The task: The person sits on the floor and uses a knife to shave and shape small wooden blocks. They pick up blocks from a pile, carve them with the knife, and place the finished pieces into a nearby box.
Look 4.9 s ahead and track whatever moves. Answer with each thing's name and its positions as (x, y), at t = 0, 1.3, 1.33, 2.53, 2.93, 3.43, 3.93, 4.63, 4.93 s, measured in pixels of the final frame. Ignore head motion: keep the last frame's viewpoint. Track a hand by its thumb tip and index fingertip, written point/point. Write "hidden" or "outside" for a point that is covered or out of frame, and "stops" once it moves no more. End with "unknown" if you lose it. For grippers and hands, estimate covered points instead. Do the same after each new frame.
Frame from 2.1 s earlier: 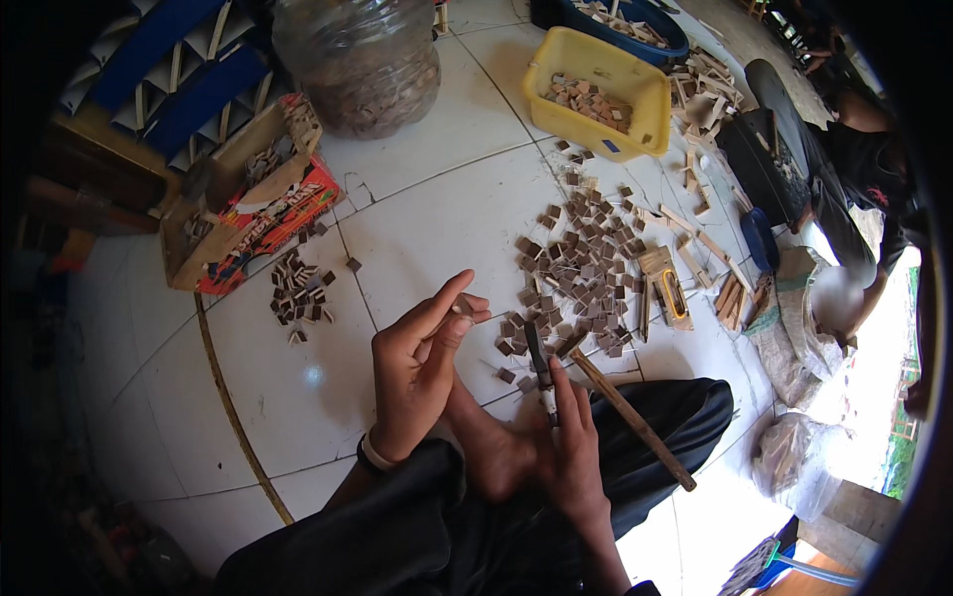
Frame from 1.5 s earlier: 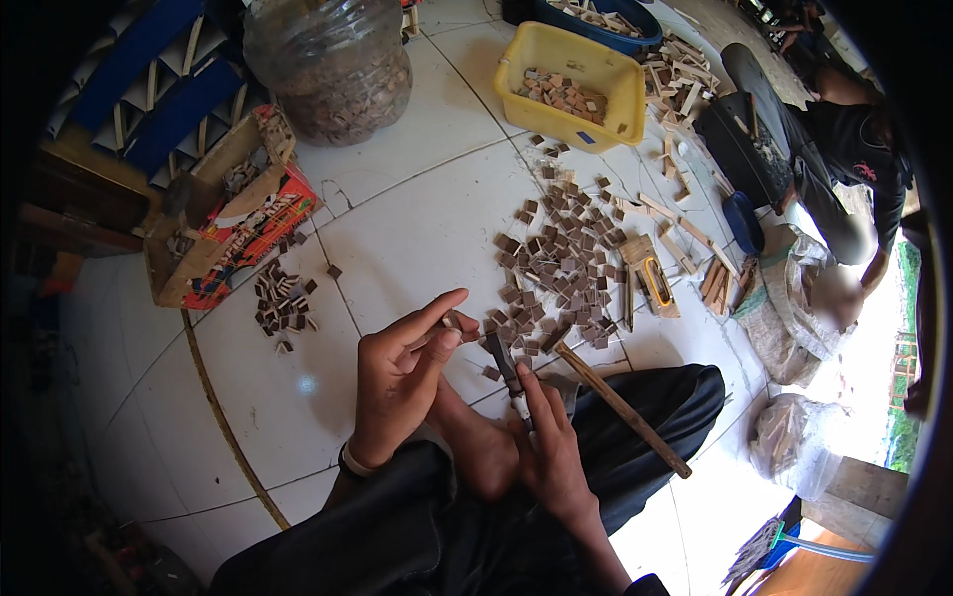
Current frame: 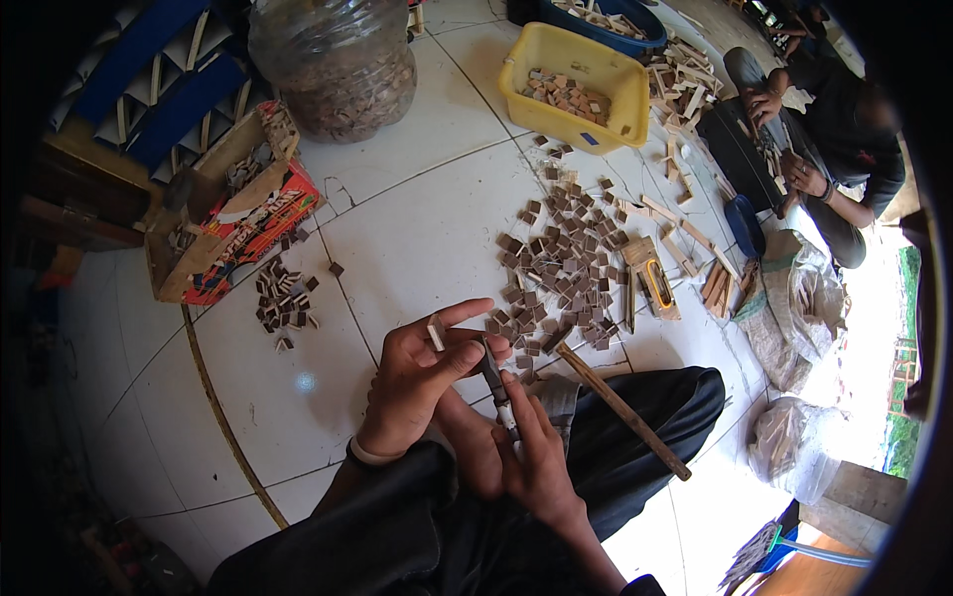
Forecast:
pliers with white handles: (502, 399) (521, 402) (521, 402) (517, 414) (518, 414) (513, 417) (508, 408) (520, 384) (561, 378)
small square brown wooden block: (436, 337) (491, 352) (491, 352) (502, 365) (502, 367) (501, 367) (505, 379) (412, 328) (314, 322)
left hand: (483, 345)/(484, 301) (492, 374)/(504, 331) (492, 376)/(505, 333) (497, 384)/(516, 347) (493, 385)/(515, 349) (493, 387)/(512, 351) (500, 393)/(520, 365) (421, 338)/(419, 314) (338, 320)/(342, 315)
right hand: (498, 432)/(507, 371) (510, 454)/(528, 381) (510, 454)/(527, 381) (507, 459)/(514, 387) (507, 459)/(515, 387) (495, 456)/(482, 443) (466, 448)/(481, 442) (506, 416)/(505, 397) (544, 402)/(538, 387)

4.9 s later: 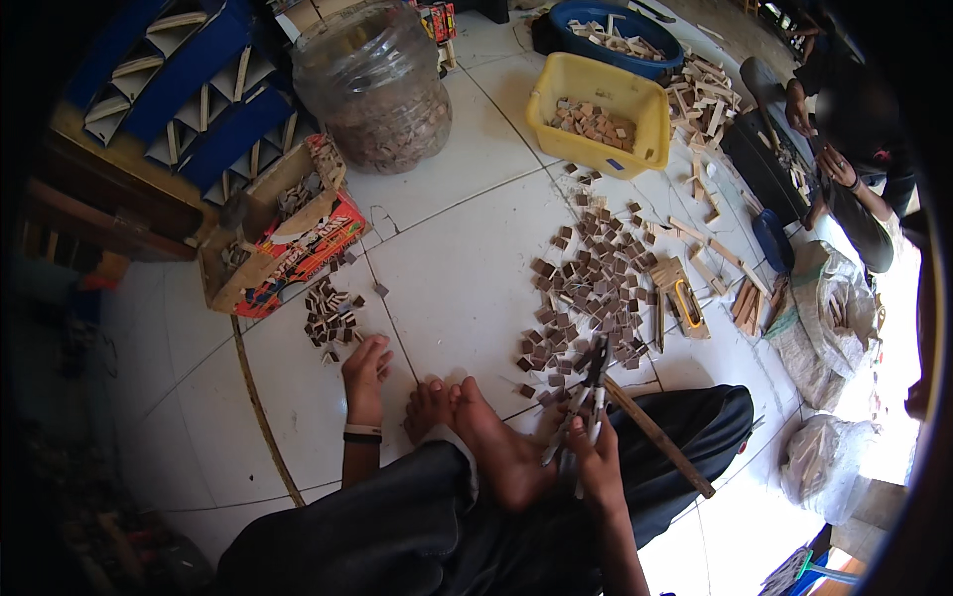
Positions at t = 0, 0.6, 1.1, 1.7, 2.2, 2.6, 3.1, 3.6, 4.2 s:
pliers with white handles: (590, 395) (613, 393) (539, 402) (541, 404) (540, 402) (529, 405) (536, 386) (557, 392) (544, 408)
small square brown wooden block: (526, 390) (526, 387) (513, 325) (524, 345) (519, 346) (506, 352) (489, 329) (488, 335) (493, 353)
left hand: (382, 337)/(386, 333) (523, 393)/(537, 374) (503, 338)/(499, 311) (516, 358)/(513, 338) (510, 359)/(509, 336) (500, 352)/(504, 338) (484, 336)/(483, 319) (484, 335)/(491, 330) (487, 352)/(494, 347)
right hand: (573, 418)/(568, 404) (591, 411)/(588, 400) (528, 440)/(546, 390) (525, 436)/(551, 386) (524, 438)/(554, 384) (507, 439)/(541, 379) (525, 420)/(557, 360) (550, 429)/(566, 373) (541, 437)/(550, 381)

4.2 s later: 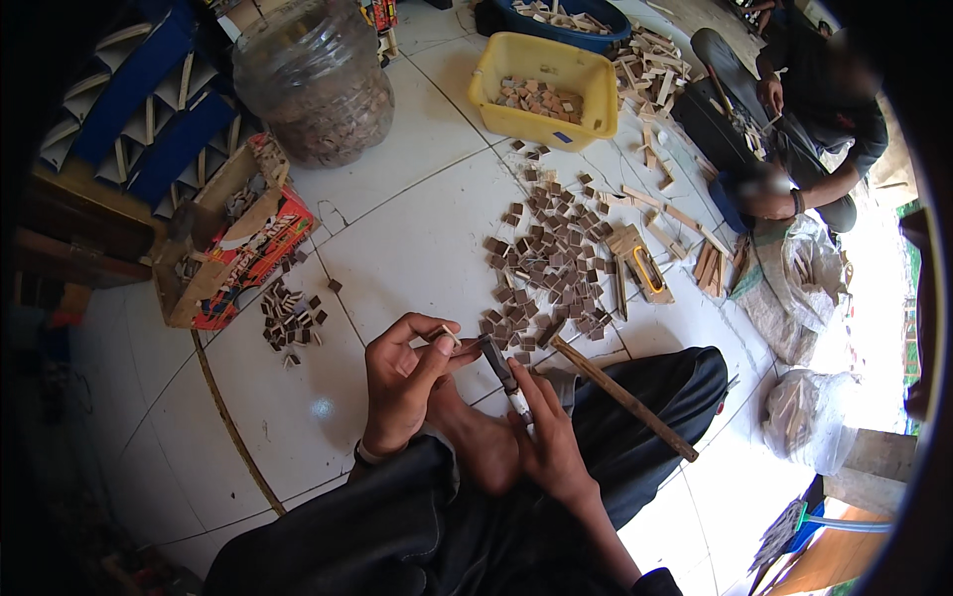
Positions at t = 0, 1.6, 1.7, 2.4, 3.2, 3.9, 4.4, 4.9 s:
pliers with white handles: (511, 387) (498, 410) (494, 414) (494, 414) (503, 404) (511, 389) (512, 392) (514, 397)
small square brown wooden block: (450, 335) (442, 343) (444, 345) (437, 342) (455, 326) (486, 336) stops
left hand: (445, 336)/(451, 330) (467, 359)/(469, 323) (465, 364)/(476, 324) (420, 361)/(447, 315) (457, 340)/(464, 301) (485, 358)/(484, 325) stops
right hand: (512, 417)/(514, 359) (494, 445)/(486, 394) (490, 455)/(477, 422) (492, 459)/(472, 436) (496, 441)/(479, 412) (507, 433)/(492, 388) (509, 434)/(492, 403) (507, 432)/(493, 410)

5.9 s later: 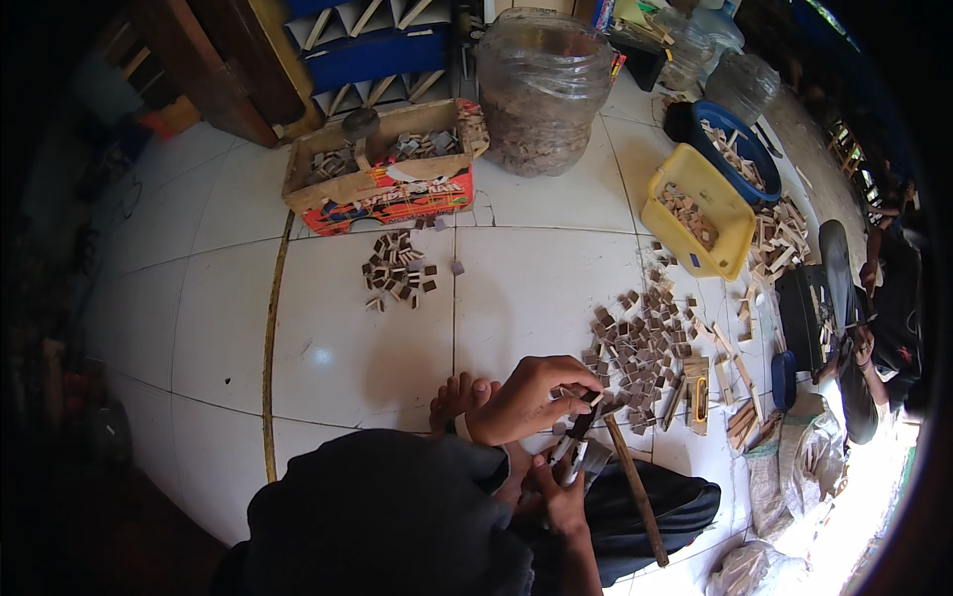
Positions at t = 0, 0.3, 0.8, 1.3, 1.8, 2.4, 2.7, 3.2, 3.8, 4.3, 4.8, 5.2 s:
pliers with white handles: (573, 444) (568, 448) (549, 449) (545, 454) (536, 448) (539, 433) (559, 438) (539, 437) (548, 432) (543, 431) (552, 448) (562, 447)
small square brown wooden block: (593, 399) (587, 406) (577, 401) (579, 410) (571, 414) (550, 384) (539, 365) (546, 379) (543, 374) (540, 368) (536, 366) (531, 362)
left hand: (583, 410)/(599, 387) (577, 416)/(596, 393) (566, 413)/(583, 392) (566, 419)/(586, 401) (559, 423)/(583, 406) (544, 394)/(557, 372) (538, 380)/(548, 356) (540, 390)/(555, 370) (537, 387)/(551, 365) (538, 380)/(547, 359) (536, 381)/(544, 356) (531, 377)/(538, 352)
right hand: (532, 459)/(536, 462) (529, 463)/(533, 470) (534, 457)/(512, 466) (532, 459)/(508, 461) (497, 466)/(497, 479) (530, 455)/(530, 441) (544, 462)/(550, 443) (530, 464)/(541, 441) (536, 459)/(555, 431) (528, 457)/(538, 432) (539, 463)/(520, 452) (547, 467)/(546, 446)

